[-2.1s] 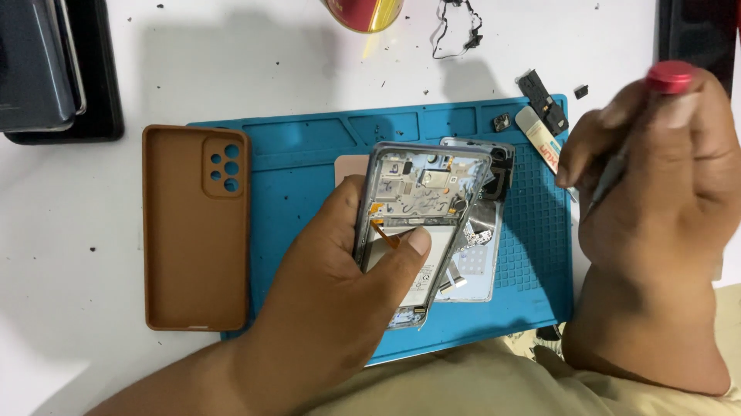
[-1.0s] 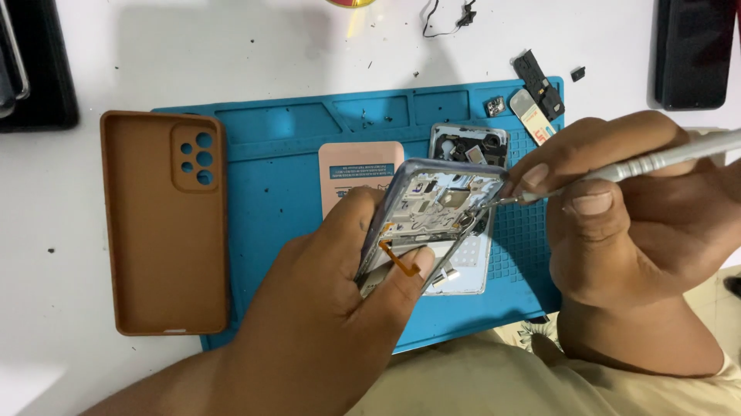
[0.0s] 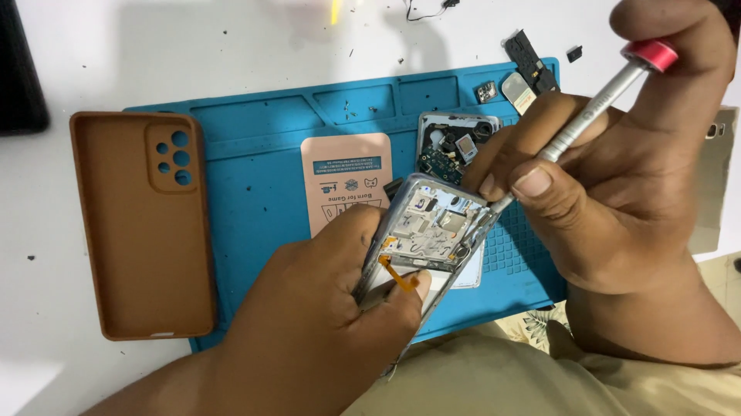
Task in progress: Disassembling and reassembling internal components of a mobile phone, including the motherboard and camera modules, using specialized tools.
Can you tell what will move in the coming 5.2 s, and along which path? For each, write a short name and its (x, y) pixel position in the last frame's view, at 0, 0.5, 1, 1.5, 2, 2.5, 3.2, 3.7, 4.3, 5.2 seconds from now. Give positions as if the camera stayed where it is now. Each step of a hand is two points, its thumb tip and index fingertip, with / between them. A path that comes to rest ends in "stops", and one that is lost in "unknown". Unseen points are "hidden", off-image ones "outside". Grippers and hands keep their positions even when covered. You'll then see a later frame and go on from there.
phone chassis with battery: (417, 266) (417, 270) (417, 270) (417, 269) (417, 270) (397, 263) (385, 250) (316, 199) (254, 183) (262, 208)
red-capped screwdriver: (567, 139) (560, 141) (552, 143) (549, 145) (537, 147) (570, 117) (507, 203) (520, 130) (420, 176) (476, 140)
small round vibration motor: hidden hidden hidden hidden hidden (460, 218) (435, 207) hidden hidden (397, 146)
left hand: (417, 283)/(404, 257) (421, 282)/(409, 261) (422, 282)/(408, 262) (420, 281)/(410, 256) (420, 280)/(414, 249) (402, 249)/(415, 212) (395, 238)/(411, 206) (323, 178)/(315, 144) (215, 136)/(235, 115) (213, 162)/(257, 122)
right hand: (525, 172)/(623, 34) (520, 169)/(610, 31) (514, 164)/(604, 32) (509, 161)/(601, 41) (506, 169)/(571, 43) (545, 119)/(611, 35) (445, 215)/(447, 194) (461, 143)/(473, 128) (421, 176)/(389, 166) (450, 136)/(439, 130)

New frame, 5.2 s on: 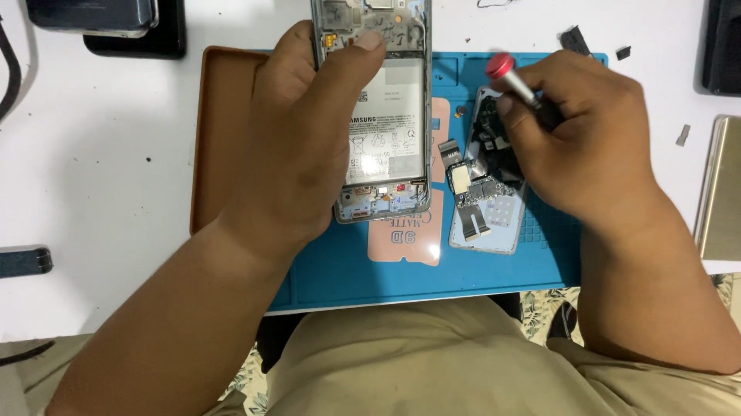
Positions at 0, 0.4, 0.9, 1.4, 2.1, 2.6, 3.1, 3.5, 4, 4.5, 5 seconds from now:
phone chassis with battery: (377, 98) (379, 95) (375, 101) (359, 86) (385, 173) (390, 185) (398, 205) stops
red-capped screwdriver: (534, 101) (549, 99) (551, 101) (648, 30) (627, 160) (604, 162) (611, 161) (617, 159) (627, 157) stops
blue motherboard: (484, 184) (484, 184) (484, 184) (484, 184) (484, 184) (484, 184) (484, 184) (472, 184) (488, 185) (492, 187) (523, 178)
small charging circuit board: (491, 125) (491, 125) (491, 125) (491, 125) (491, 125) (491, 125) (491, 125) (491, 130) (546, 147) (543, 176) (546, 176)
left hand: (368, 39)/(383, 36) (359, 47)/(380, 25) (366, 57)/(371, 33) (367, 60)/(350, 26) (397, 168)/(360, 116) (404, 181)/(350, 132) (451, 201)/(420, 140) (481, 210)/(463, 169) (483, 212)/(467, 159) (482, 212)/(484, 184) (509, 200)/(504, 188)
right hand: (511, 98)/(502, 91) (521, 83)/(527, 90) (525, 78)/(528, 89) (600, 44)/(582, 47) (585, 152)/(597, 135) (579, 167)/(592, 152) (537, 160)/(556, 113) (498, 150)/(519, 124) (548, 170)/(570, 147) (550, 193)/(571, 174) (578, 196)/(573, 154)

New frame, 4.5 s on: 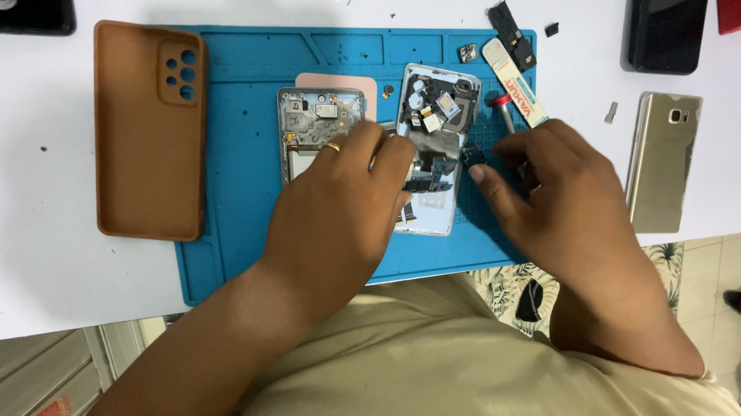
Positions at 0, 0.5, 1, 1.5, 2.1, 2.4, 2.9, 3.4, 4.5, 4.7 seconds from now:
blue motherboard: (424, 169) (439, 157) (440, 151) (362, 54) (365, 69) (372, 69) (386, 78) (374, 86) (379, 115) (375, 114)
large camera module: (432, 122) (432, 122) (432, 122) (432, 122) (430, 115) (445, 103) (476, 80) (517, 116) (422, 120) (421, 118)
left hand: (409, 195)/(408, 165) (413, 180)/(408, 168) (441, 144)/(447, 152) (357, 68)/(362, 66) (347, 86)/(365, 31) (374, 93)/(373, 33) (371, 92)/(384, 40) (370, 102)/(365, 35) (386, 120)/(409, 63) (394, 122)/(404, 61)
right hand: (480, 173)/(499, 153) (483, 174)/(478, 130) (509, 173)/(491, 166) (452, 119)/(446, 77) (438, 127)/(439, 111) (454, 107)/(460, 104) (503, 83)/(493, 82) (524, 115)/(523, 102) (424, 117)/(433, 95) (423, 112)/(432, 93)

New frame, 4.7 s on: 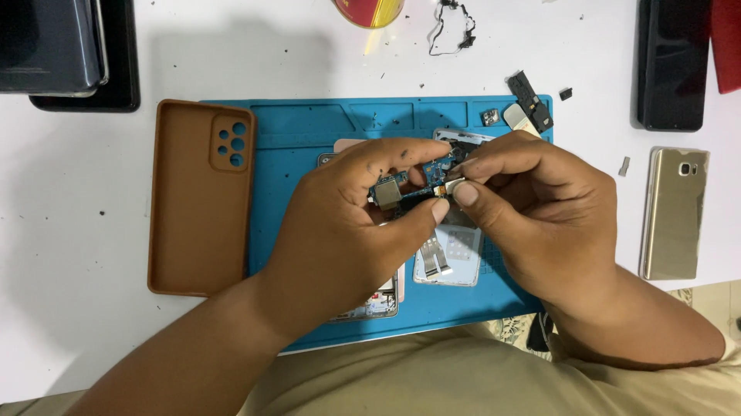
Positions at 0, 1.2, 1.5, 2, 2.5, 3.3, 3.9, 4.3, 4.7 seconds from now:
blue motherboard: (412, 185) (405, 187) (402, 183) (406, 186) (387, 166) (418, 197) stops
large camera module: (453, 186) (445, 191) (440, 185) (437, 190) (418, 163) (447, 201) (443, 204) (439, 208) (440, 210)
medium camera module: hidden hidden hidden hidden hidden (482, 179) (446, 190) (444, 195) (444, 198)
left hand: (439, 205)/(447, 150) (432, 200)/(441, 162) (425, 193)/(427, 157) (424, 191)/(430, 156) (403, 166)/(407, 132) (420, 196)/(441, 149) (426, 199)/(440, 171) (426, 199)/(436, 177) (425, 203)/(439, 181)
right hand: (460, 189)/(470, 175) (459, 189)/(471, 176) (551, 125)/(553, 117) (478, 170)/(467, 140) (452, 191)/(444, 174) (482, 187)/(493, 173) (455, 197)/(464, 186) (448, 202)/(456, 190) (448, 203)/(462, 189)

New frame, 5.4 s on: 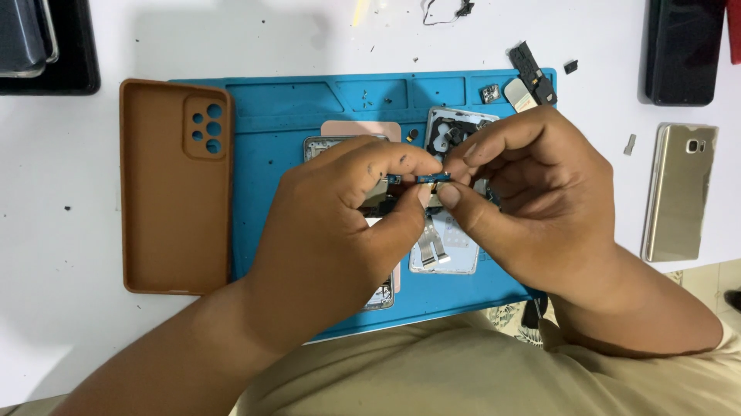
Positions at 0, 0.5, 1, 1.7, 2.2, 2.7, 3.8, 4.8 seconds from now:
blue motherboard: (408, 188) (410, 185) (399, 169) (406, 171) (401, 155) (382, 135) (383, 146) (419, 171)
large camera module: hidden hidden (432, 177) (449, 174) (439, 169) (403, 110) (389, 115) (419, 150)
medium camera module: (441, 183) (444, 179) (433, 160) (447, 160) (431, 145) (414, 129) (409, 120) (440, 151)
tiny camera module: hidden hidden hidden hidden hidden hidden (496, 112) (446, 173)
left hand: (421, 190)/(437, 167) (428, 185)/(440, 164) (407, 166)/(416, 141) (418, 185)/(413, 124) (393, 149)/(390, 106) (370, 123)/(338, 118) (384, 146)/(382, 127) (412, 175)/(419, 152)
right hand: (445, 189)/(479, 162) (445, 185)/(478, 159) (462, 178)/(462, 163) (451, 190)/(465, 189) (467, 142)/(474, 135) (493, 144)/(476, 129) (495, 114)/(512, 105) (451, 181)/(464, 160)

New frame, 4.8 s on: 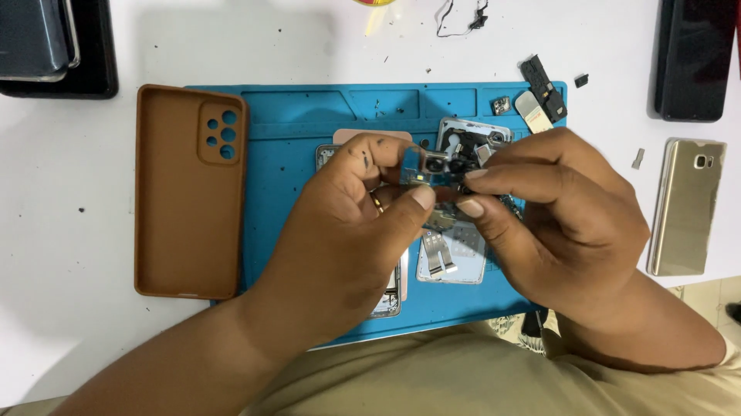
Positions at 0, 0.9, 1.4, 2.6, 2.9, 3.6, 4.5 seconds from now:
blue motherboard: (434, 185) (447, 202) (445, 204) (452, 204) (449, 203) (449, 201) (396, 150)
large camera module: (435, 164) (452, 183) (449, 183) (458, 189) (455, 190) (448, 180) (375, 119)
medium camera module: (456, 166) (471, 177) (471, 177) (478, 185) (476, 185) (472, 178) (399, 109)
tiny camera module: (461, 187) (458, 199) (458, 201) (464, 206) (460, 206) (470, 199) (397, 132)
left hand: (428, 190)/(434, 166) (445, 213)/(438, 181) (441, 209)/(426, 197) (446, 216)/(444, 196) (446, 215)/(441, 197) (441, 209)/(439, 161) (382, 141)/(372, 102)
right hand: (466, 196)/(480, 176) (468, 206)/(476, 185) (469, 206)/(477, 188) (489, 206)/(478, 207) (480, 208)/(476, 205) (479, 215)/(492, 203) (473, 161)/(472, 137)

